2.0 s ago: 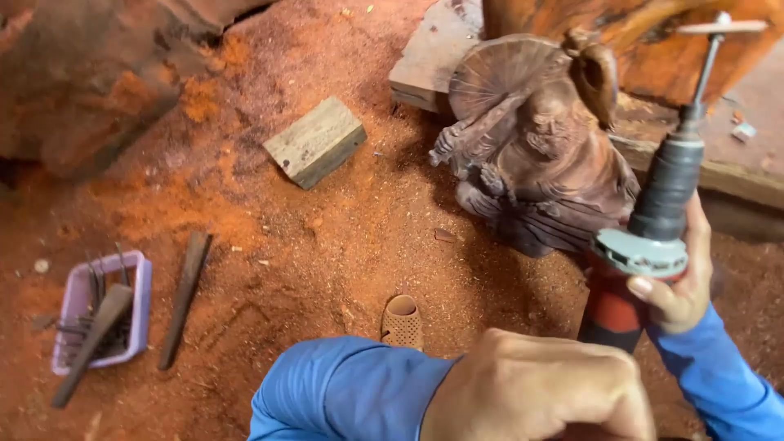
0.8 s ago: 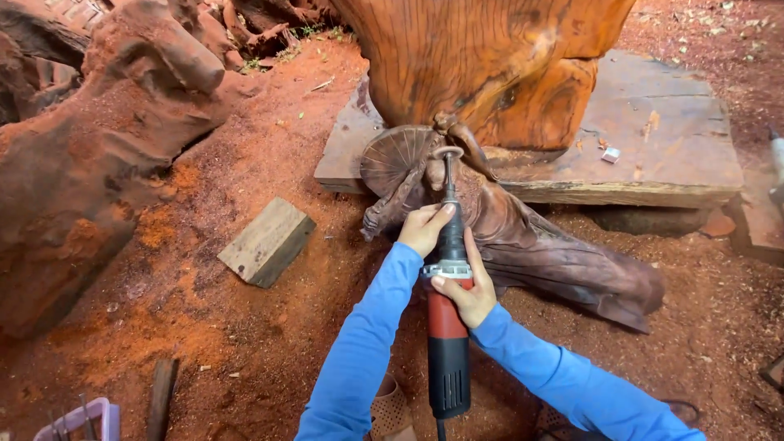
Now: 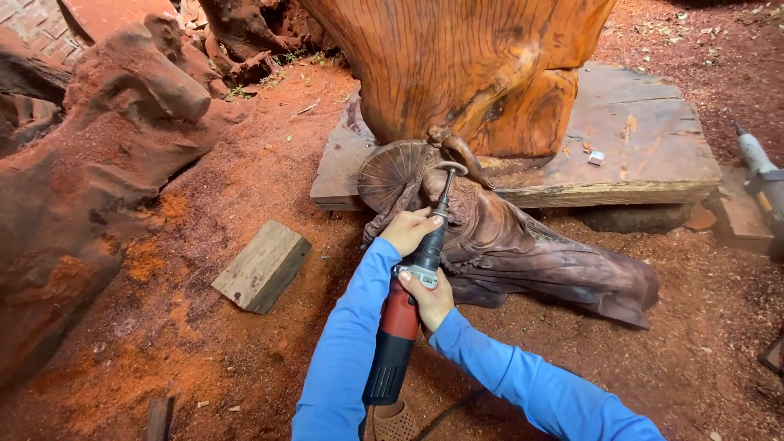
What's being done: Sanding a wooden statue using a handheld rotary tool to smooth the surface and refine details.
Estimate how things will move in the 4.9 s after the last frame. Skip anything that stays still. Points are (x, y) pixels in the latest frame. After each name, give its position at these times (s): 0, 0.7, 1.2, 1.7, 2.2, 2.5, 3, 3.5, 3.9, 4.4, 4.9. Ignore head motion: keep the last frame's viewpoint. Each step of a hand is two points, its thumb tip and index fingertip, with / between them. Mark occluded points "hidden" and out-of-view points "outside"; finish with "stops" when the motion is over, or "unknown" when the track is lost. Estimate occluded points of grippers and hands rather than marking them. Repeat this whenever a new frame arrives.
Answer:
red and black rotary tool with sanding disc: (415, 277) (412, 277) (417, 276) (420, 280) (423, 284) (424, 290) (429, 295) (432, 303) (434, 304) (437, 306) (440, 309)
left hand: (442, 219)/(438, 228) (435, 219)/(431, 232) (439, 219)/(435, 229) (439, 220)/(435, 232) (427, 222)/(432, 227) (426, 227)/(428, 238) (429, 230)/(431, 240) (426, 237)/(431, 245) (429, 238)/(434, 241) (431, 240)/(435, 249) (432, 244)/(435, 255)
right hand: (393, 274)/(408, 272) (396, 272)/(407, 271) (401, 274)/(412, 274) (406, 277)/(414, 277) (417, 282)/(420, 284) (416, 289)/(420, 289) (423, 293)/(423, 293) (430, 289)/(429, 305) (432, 292)/(435, 303) (433, 298)/(435, 303) (436, 300)/(440, 306)

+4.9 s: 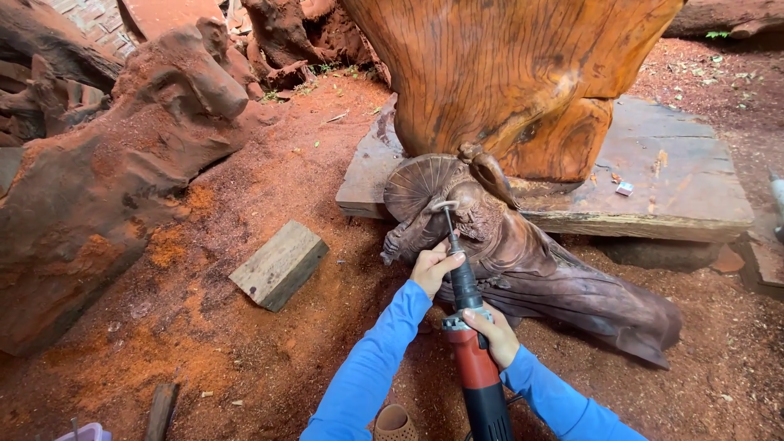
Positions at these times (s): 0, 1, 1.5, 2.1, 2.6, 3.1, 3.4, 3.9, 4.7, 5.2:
red and black rotary tool with sanding disc: (466, 322) (469, 315) (469, 315) (477, 314) (470, 313) (467, 314) (466, 304) (456, 302) (454, 299) (464, 308)
left hand: (462, 256)/(464, 268) (468, 259)/(465, 266) (467, 260)/(466, 263) (494, 255)/(480, 267) (491, 255)/(476, 272) (489, 254)/(477, 266) (478, 242)/(473, 250) stops
right hand: (463, 312)/(466, 319) (459, 315)/(459, 301) (462, 318)/(460, 303) (479, 312)/(471, 305) (477, 308)/(468, 309) (469, 309)/(459, 307) (464, 293)/(461, 291) (453, 290)/(453, 294) (447, 284)/(450, 290) (455, 295)/(457, 303)

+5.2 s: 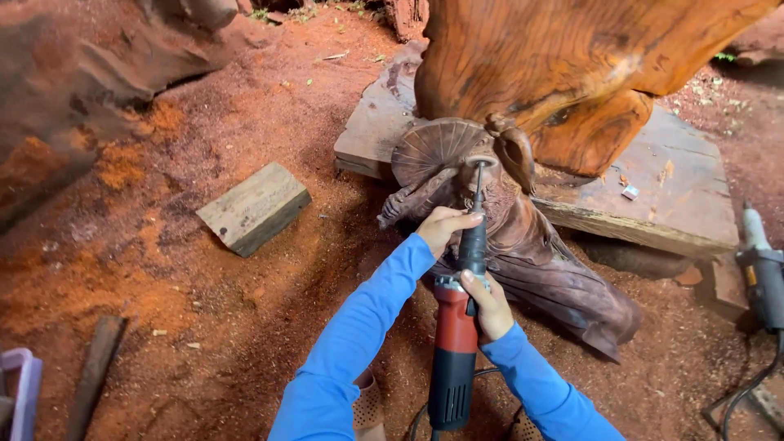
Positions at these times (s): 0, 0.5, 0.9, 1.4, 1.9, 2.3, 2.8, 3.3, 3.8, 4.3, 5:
red and black rotary tool with sanding disc: (462, 285) (455, 285) (482, 300) (497, 296) (479, 281) (472, 284) (486, 306) (500, 347) (518, 270) (535, 230) (560, 210)
left hand: (485, 218)/(479, 225) (474, 216)/(472, 225) (483, 234)/(482, 236) (484, 236)/(479, 239) (458, 224)/(454, 234) (452, 229)/(448, 239) (465, 251)/(457, 259) (461, 281)/(462, 284) (485, 200)/(490, 207) (510, 164)/(513, 175) (523, 150)/(528, 169)
right hand: (458, 271)/(456, 279) (441, 271)/(443, 281) (467, 292)/(474, 292) (479, 296)/(486, 288) (458, 279)/(468, 277) (448, 285)/(460, 283) (466, 313)/(473, 306) (523, 372)/(496, 313) (534, 283)/(527, 225) (528, 241)/(536, 190) (553, 222)/(554, 174)

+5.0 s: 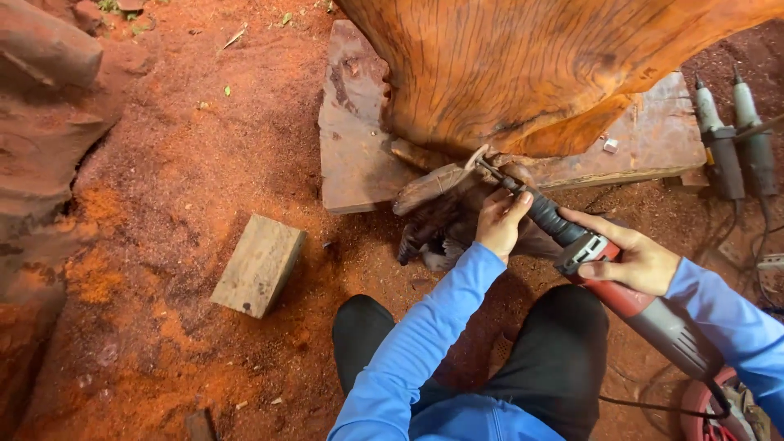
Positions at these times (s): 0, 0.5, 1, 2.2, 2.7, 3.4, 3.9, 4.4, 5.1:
red and black rotary tool with sanding disc: (582, 252) (606, 230) (608, 218) (583, 243) (570, 252) (551, 267) (534, 272) (513, 277) (508, 287)
left hand: (529, 193)/(535, 201) (537, 183)/(535, 177) (537, 177)/(539, 175) (524, 188)/(527, 182) (518, 192)/(503, 184) (519, 197)/(506, 194) (507, 208)/(500, 208) (476, 216)/(482, 220) (471, 223)/(481, 220)
right hand: (582, 272)/(565, 212) (608, 258)/(575, 196) (613, 250)/(578, 186) (584, 272)/(561, 205) (555, 283)/(539, 213) (541, 297)/(536, 232) (522, 300)/(519, 236) (499, 306)/(497, 240) (493, 315)/(492, 252)

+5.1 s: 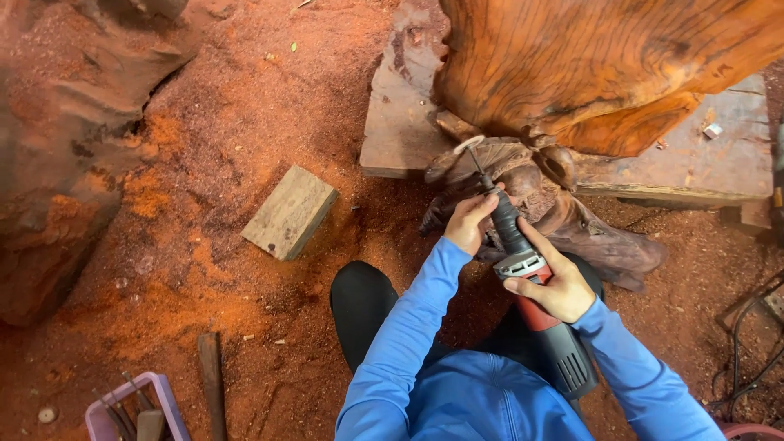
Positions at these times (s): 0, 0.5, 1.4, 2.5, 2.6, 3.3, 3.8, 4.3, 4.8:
red and black rotary tool with sanding disc: (521, 265) (504, 266) (484, 263) (495, 267) (494, 267) (499, 263) (506, 268) stops
left hand: (497, 196)/(508, 197) (476, 201)/(494, 202) (454, 203)/(474, 203) (465, 204)/(484, 205) (464, 203)/(485, 205) (464, 199)/(481, 196) (481, 203)/(491, 200) (487, 201)/(495, 207) (485, 198)/(493, 203)
right hand: (499, 286)/(512, 225) (486, 287)/(496, 221) (466, 283)/(471, 223) (478, 289)/(485, 227) (478, 290)/(485, 226) (482, 285)/(489, 220) (490, 291)/(499, 225) (493, 286)/(504, 218) (494, 284)/(504, 219)

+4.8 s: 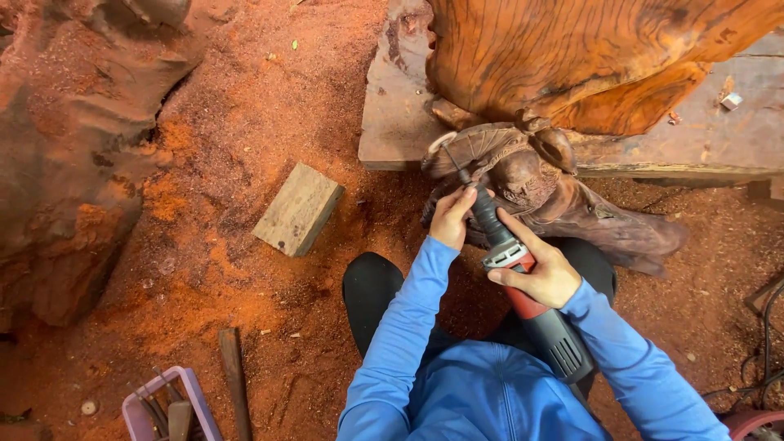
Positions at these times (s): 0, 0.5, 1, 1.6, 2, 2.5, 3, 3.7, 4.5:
red and black rotary tool with sanding disc: (505, 255) (526, 258) (532, 250) (536, 251) (543, 250) (534, 251) (514, 251) (483, 255) (503, 286)
left hand: (478, 189)/(487, 194) (508, 182)/(510, 180) (511, 177)/(517, 187) (518, 177)/(524, 180) (529, 175)/(523, 179) (514, 177)/(520, 180) (482, 185)/(500, 173) (447, 199)/(470, 193) (466, 228)/(485, 228)
right hand: (488, 277)/(497, 210) (532, 349)/(564, 273) (541, 342)/(570, 262) (543, 344)/(574, 266) (546, 342)/(581, 264) (543, 341)/(571, 263) (534, 338)/(551, 259) (509, 336)/(512, 257) (527, 374)/(538, 290)

